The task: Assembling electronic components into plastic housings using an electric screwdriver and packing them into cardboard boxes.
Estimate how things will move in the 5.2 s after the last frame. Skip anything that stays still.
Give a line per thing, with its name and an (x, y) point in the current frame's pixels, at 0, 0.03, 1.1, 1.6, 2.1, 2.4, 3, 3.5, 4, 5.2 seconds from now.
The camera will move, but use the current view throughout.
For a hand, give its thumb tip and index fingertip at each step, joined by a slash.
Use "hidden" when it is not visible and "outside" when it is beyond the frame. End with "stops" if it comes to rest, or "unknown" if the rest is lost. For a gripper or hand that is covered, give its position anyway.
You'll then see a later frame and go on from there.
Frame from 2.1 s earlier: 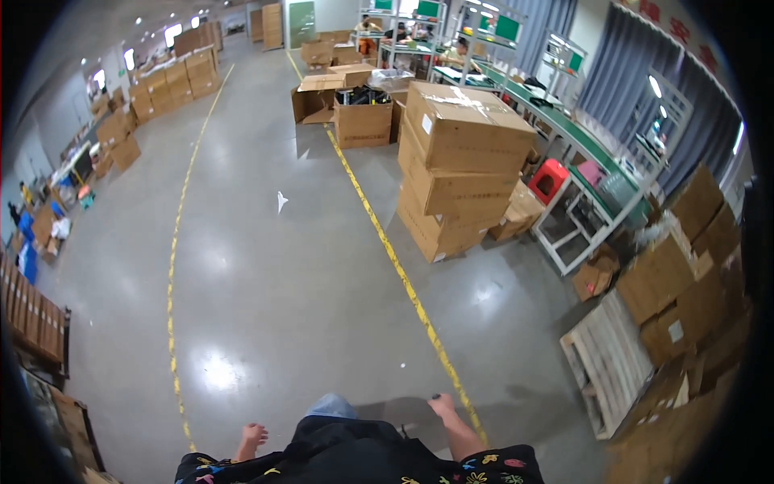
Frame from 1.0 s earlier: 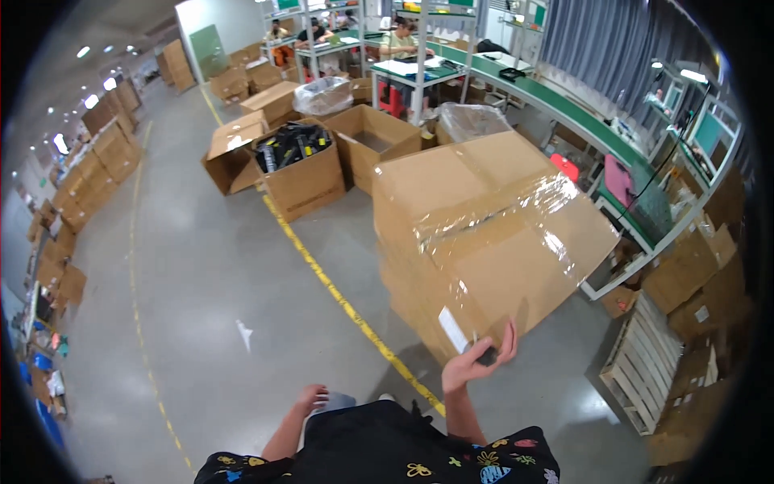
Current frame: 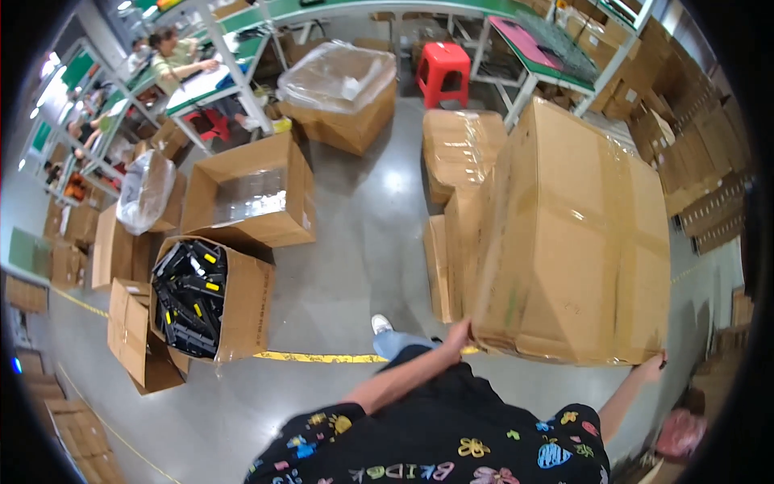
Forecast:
taped cardboard box: (571, 236) (572, 237) (519, 200) (513, 224) (511, 179) (504, 130) (487, 105) (483, 131) (499, 112) (487, 128)
black utility knife: (663, 363) (659, 367) (615, 302) (652, 359) (594, 255) (548, 199) (468, 127) (419, 224) (538, 254) (539, 148)
left hand: (469, 316)/(478, 323) (468, 310)/(476, 319) (407, 170)/(418, 176) (429, 167)/(423, 182) (450, 127)/(438, 137) (449, 88)/(440, 97) (438, 104)/(434, 101) (418, 104)/(413, 105) (448, 125)/(445, 132) (429, 99)/(427, 97)
right hand: (662, 354)/(663, 348) (658, 363)/(659, 357) (619, 287)/(631, 303) (651, 345)/(645, 364) (648, 316)/(639, 343) (647, 223)/(645, 249) (465, 121)/(466, 130) (421, 215)/(415, 225) (545, 252)/(551, 262) (538, 145)/(545, 151)

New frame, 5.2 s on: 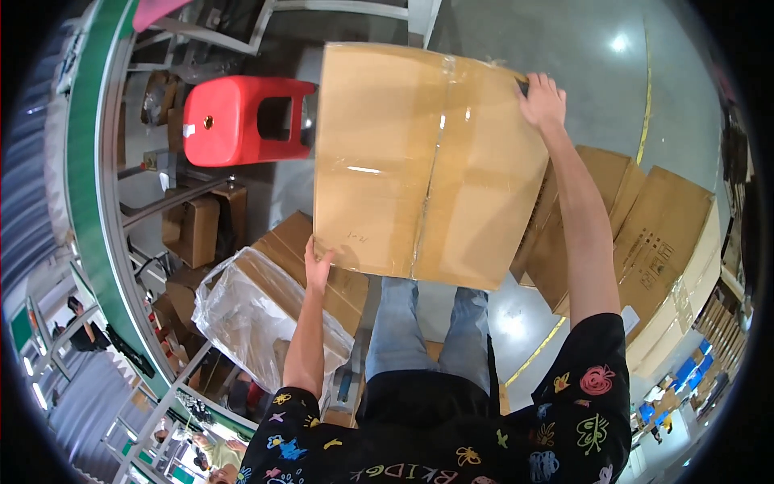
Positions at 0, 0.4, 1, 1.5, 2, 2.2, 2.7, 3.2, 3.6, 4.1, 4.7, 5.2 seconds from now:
taped cardboard box: (429, 163) (426, 153) (402, 138) stops
taped cardboard box with white label: (665, 260) (665, 260) (649, 272) (645, 274) (610, 283) (609, 287) (601, 277) (607, 280) (575, 259) (502, 195) (505, 181) (491, 178)
black utility knife: (522, 87) (615, 254) (646, 365) (633, 378) (663, 353) (669, 341) (664, 329) (671, 340) (682, 310) (617, 141) (622, 302) (561, 196)
left hand: (332, 249)/(316, 236) (373, 231)/(352, 215) (580, 295)/(572, 291) (540, 281)/(532, 273) (529, 258)/(529, 257) (555, 260)/(558, 258) (551, 231)/(561, 238) (514, 240)/(520, 239) (451, 255)/(468, 253) (349, 308)/(369, 292) (354, 324)/(367, 299) (307, 271)/(327, 249)
right hand: (518, 87)/(530, 77) (618, 249)/(628, 236) (648, 356)/(646, 358) (635, 371)/(625, 373) (666, 349)/(665, 347) (667, 336)/(666, 336) (663, 335)/(664, 336) (672, 317)/(667, 321) (682, 305)/(676, 305) (622, 148)/(616, 136) (617, 289)/(618, 294) (560, 208)/(569, 192)

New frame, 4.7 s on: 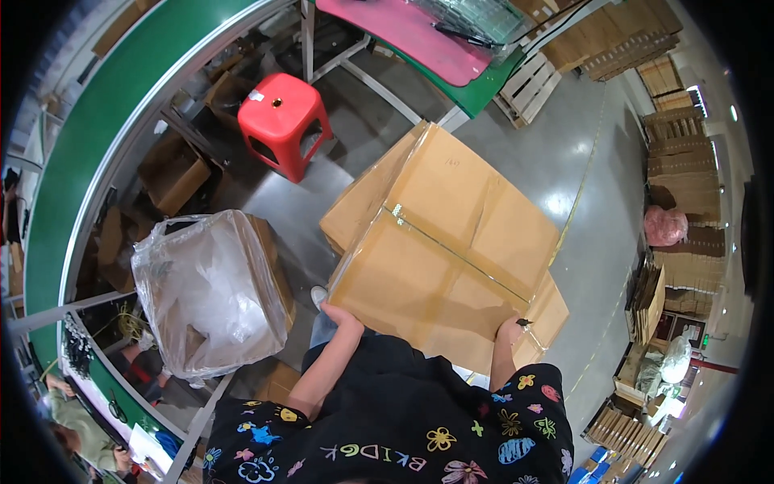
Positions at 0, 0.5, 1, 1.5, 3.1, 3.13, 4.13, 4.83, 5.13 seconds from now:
taped cardboard box with white label: (445, 242) (450, 226) stops
black utility knife: (524, 322) (492, 227) (412, 160) (413, 175) (519, 298) (517, 300) (388, 191) (480, 211) (488, 221)
left hand: (324, 296)/(341, 279) (315, 233)/(332, 227) (257, 328)/(268, 321) (278, 290)/(288, 288) (337, 223)/(319, 200) (335, 226)/(318, 203) (256, 352)/(265, 356) (227, 309)/(232, 310) (223, 271)/(227, 274)
right hand: (520, 309)/(520, 319) (491, 233)/(496, 226) (413, 166)/(420, 162) (421, 184)/(423, 179) (516, 302)/(522, 295) (513, 303)/(519, 298) (388, 199)/(395, 189) (472, 215)/(486, 216) (477, 217)/(486, 226)

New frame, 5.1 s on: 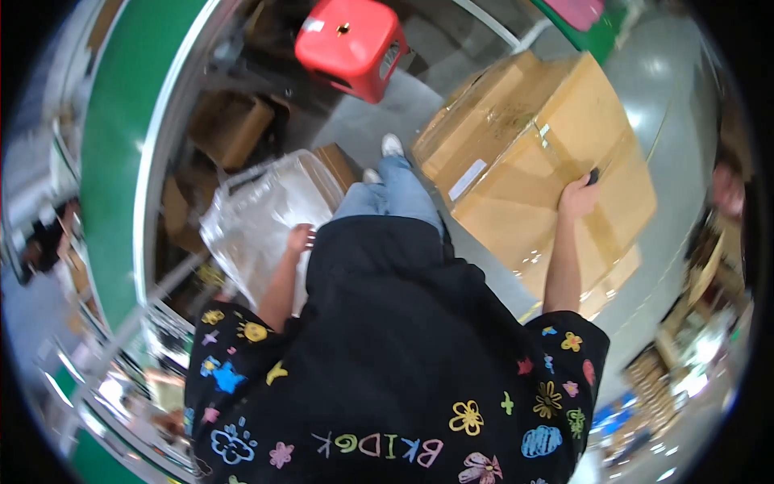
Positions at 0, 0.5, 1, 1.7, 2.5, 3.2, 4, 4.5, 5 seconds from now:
black utility knife: (593, 177) (577, 179) (580, 187) (559, 162) (510, 175) (465, 338) (455, 151) (455, 150) (449, 175)
left hand: (309, 226)/(312, 225) (313, 119)/(317, 121) (276, 154)/(280, 160) (294, 138)/(300, 140) (529, 86)/(542, 78) (501, 159)/(510, 167) (474, 152)/(474, 145) (478, 152)/(480, 144) (488, 154)/(486, 148)
right hand: (583, 172)/(589, 180) (571, 178)/(573, 187) (578, 180)/(575, 189) (553, 160)/(553, 182) (510, 178)/(512, 189) (458, 338)/(452, 344) (453, 148)/(449, 155) (453, 146)/(450, 153) (448, 176)/(442, 176)

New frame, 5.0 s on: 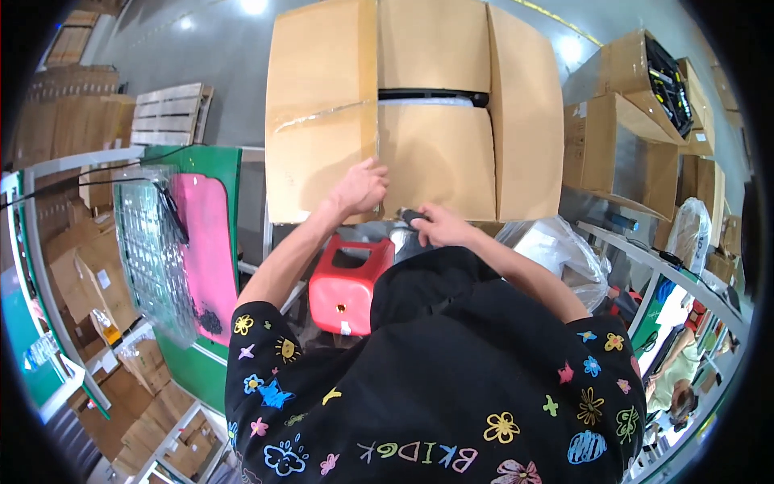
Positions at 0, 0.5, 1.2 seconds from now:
taped cardboard box with white label: (411, 111) (411, 111) (390, 111)
black utility knife: (412, 218) (384, 234) (339, 236)
left hand: (377, 196)/(373, 197) (380, 199)/(375, 200) (288, 207)/(286, 205)
right hand: (413, 220)/(416, 221) (380, 243)/(389, 254) (337, 244)/(350, 246)

